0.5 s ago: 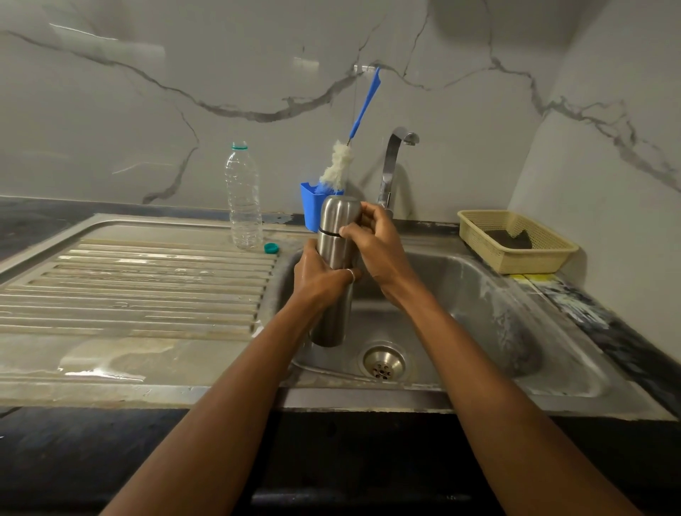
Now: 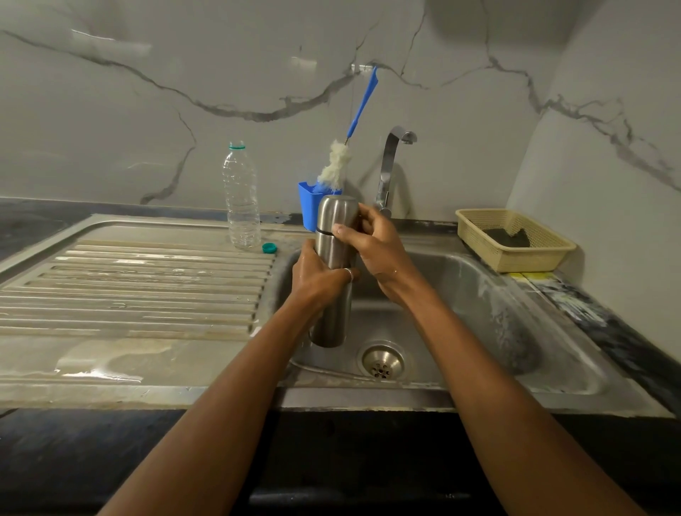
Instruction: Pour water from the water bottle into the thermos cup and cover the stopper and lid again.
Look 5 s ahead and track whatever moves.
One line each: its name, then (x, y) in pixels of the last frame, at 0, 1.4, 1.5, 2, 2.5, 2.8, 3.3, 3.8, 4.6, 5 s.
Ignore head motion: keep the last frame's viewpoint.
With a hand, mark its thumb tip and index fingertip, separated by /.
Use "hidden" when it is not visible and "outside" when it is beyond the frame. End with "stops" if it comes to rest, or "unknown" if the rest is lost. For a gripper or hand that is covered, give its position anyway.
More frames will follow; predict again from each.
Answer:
stainless steel thermos: (333, 279) (352, 279) (352, 280) (335, 267) (336, 247) (310, 217) (186, 207) (165, 218) (161, 223) (161, 223)
steel thermos cup lid: (337, 215) (364, 210) (362, 211) (325, 199) (332, 174) (313, 134) (173, 121) (149, 138) (140, 143) (140, 143)
left hand: (357, 271)/(327, 241) (376, 268)/(349, 239) (373, 270)/(348, 241) (361, 254)/(327, 227) (364, 233)/(326, 210) (328, 231)/(299, 206) (196, 222)/(192, 203) (171, 229)/(170, 208) (178, 247)/(118, 243) (252, 218)/(234, 198)
right hand: (334, 227)/(345, 208) (337, 208)/(364, 201) (331, 208)/(361, 200) (355, 262)/(351, 232) (320, 286)/(327, 239) (284, 255)/(304, 217) (163, 245)/(203, 214) (140, 252)/(184, 225) (196, 273)/(224, 241) (279, 247)/(278, 252)

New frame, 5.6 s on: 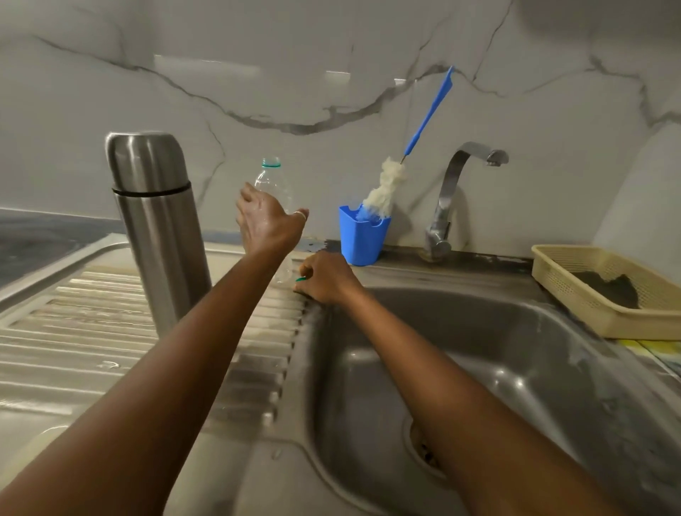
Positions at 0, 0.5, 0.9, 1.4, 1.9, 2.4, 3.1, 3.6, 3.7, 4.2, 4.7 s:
clear plastic water bottle: (276, 221) (306, 226) (376, 268) (402, 279) (404, 296) (399, 297) (391, 300) (379, 278) (350, 264) (290, 219) (280, 221)
teal bottle cap: (302, 278) (350, 205) (393, 160) (412, 167) (411, 188) hidden hidden (383, 184) (349, 176) (296, 155) (285, 164)
left hand: (304, 205)/(242, 182) (331, 207)/(288, 188) (408, 244)/(359, 208) (439, 247)/(399, 212) (443, 261)/(414, 235) (443, 267)/(402, 231) (431, 287)/(387, 236) (409, 284)/(362, 252) (378, 270)/(329, 239) (309, 227)/(272, 191) (296, 232)/(269, 210)
right hand: (294, 285)/(306, 284) (351, 196)/(348, 196) (398, 153)/(403, 146) (426, 166)/(417, 158) (418, 187)/(416, 181) (425, 189)/(424, 187) (411, 194)/(406, 191) (373, 174)/(390, 174) (350, 188)/(377, 187) (280, 259)/(292, 237) (279, 259)/(289, 239)

